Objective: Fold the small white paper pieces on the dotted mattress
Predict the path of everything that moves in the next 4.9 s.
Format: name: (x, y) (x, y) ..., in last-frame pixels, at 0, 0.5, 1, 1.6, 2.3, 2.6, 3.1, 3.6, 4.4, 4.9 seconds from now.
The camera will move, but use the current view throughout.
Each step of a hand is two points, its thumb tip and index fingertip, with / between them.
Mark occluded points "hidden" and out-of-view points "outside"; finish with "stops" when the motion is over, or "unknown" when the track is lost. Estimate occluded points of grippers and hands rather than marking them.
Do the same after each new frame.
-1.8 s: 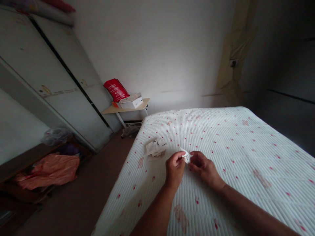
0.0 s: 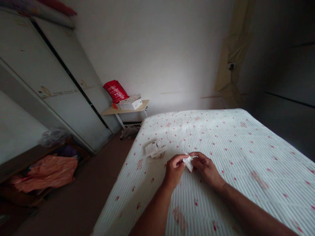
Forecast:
left hand: (185, 164)/(189, 158) (183, 167)/(187, 165) (184, 165)/(185, 164) (184, 168)/(189, 160) (189, 171)/(189, 158) (188, 170)/(189, 157) (186, 168)/(187, 157) (182, 162)/(186, 155) (183, 167)/(188, 156) (182, 166)/(187, 154)

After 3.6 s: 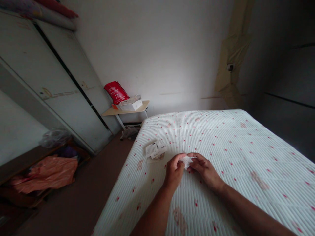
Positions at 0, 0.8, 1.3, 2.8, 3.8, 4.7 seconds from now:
right hand: (191, 163)/(188, 157) (194, 166)/(189, 163) (195, 164)/(191, 162) (190, 164)/(191, 160) (191, 166)/(190, 165) (192, 161)/(189, 162)

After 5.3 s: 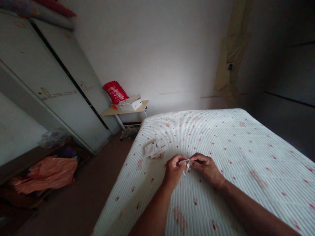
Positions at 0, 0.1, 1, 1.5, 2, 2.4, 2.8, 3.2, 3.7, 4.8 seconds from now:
left hand: (187, 162)/(187, 161) (186, 163)/(187, 161) (189, 168)/(189, 165) (190, 168)/(191, 166) (190, 168)/(191, 166) (183, 160)/(183, 158) (185, 165)/(186, 161) (186, 164)/(187, 159) (182, 157)/(187, 157) (185, 160)/(185, 163)

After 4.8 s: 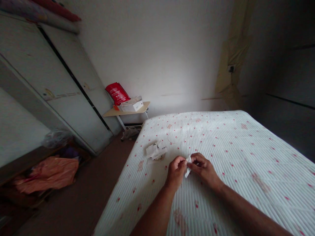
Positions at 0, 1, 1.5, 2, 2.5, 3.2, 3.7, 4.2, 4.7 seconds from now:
left hand: (186, 161)/(186, 165) (189, 163)/(189, 168) (189, 164)/(187, 169) (189, 165)/(188, 170) (192, 167)/(189, 170) (191, 169)/(188, 169) (190, 169)/(188, 169) (192, 170)/(189, 169) (189, 167)/(187, 167)
right hand: (189, 163)/(191, 165) (194, 160)/(193, 164) (194, 162)/(191, 165) (194, 161)/(192, 166) (193, 160)/(194, 166) (192, 163)/(190, 166) (192, 162)/(191, 165) (192, 162)/(192, 167) (195, 157)/(194, 159)

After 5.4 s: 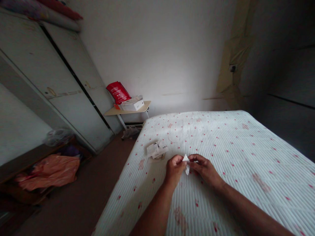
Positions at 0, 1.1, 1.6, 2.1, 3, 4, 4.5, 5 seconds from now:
small folded white paper: (187, 163) (185, 161) (182, 156) (183, 155) (184, 155) (183, 155) (183, 156) (188, 164)
left hand: (187, 162)/(186, 163) (186, 161)/(185, 161) (182, 158)/(182, 154) (185, 159)/(183, 155) (186, 161)/(184, 155) (186, 163)/(184, 155) (186, 163)/(184, 156) (188, 164)/(188, 164)
right hand: (189, 163)/(189, 160) (190, 168)/(189, 159) (188, 168)/(190, 166) (187, 165)/(190, 168) (189, 164)/(191, 170) (191, 164)/(191, 167) (189, 164)/(191, 169) (196, 161)/(194, 157)

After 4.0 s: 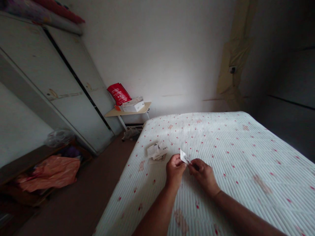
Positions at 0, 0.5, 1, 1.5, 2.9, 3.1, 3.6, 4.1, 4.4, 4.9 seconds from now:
small folded white paper: (184, 157) (183, 157) (189, 165) (190, 168) (191, 171) (191, 171) (191, 171) (192, 171) (192, 169) (192, 168)
left hand: (187, 164)/(185, 156) (186, 164)/(185, 157) (188, 165)/(189, 165) (191, 174)/(190, 162) (187, 183)/(191, 181) (191, 186)/(194, 178) (190, 187)/(194, 178) (191, 187)/(195, 179) (191, 187)/(196, 177) (192, 186)/(197, 178)
right hand: (191, 166)/(191, 168) (189, 166)/(191, 170) (196, 163)/(194, 159) (191, 165)/(192, 168) (196, 165)/(194, 162) (196, 165)/(195, 162) (193, 166)/(194, 161) (197, 162)/(196, 159) (196, 163)/(196, 160) (198, 168)/(194, 160)

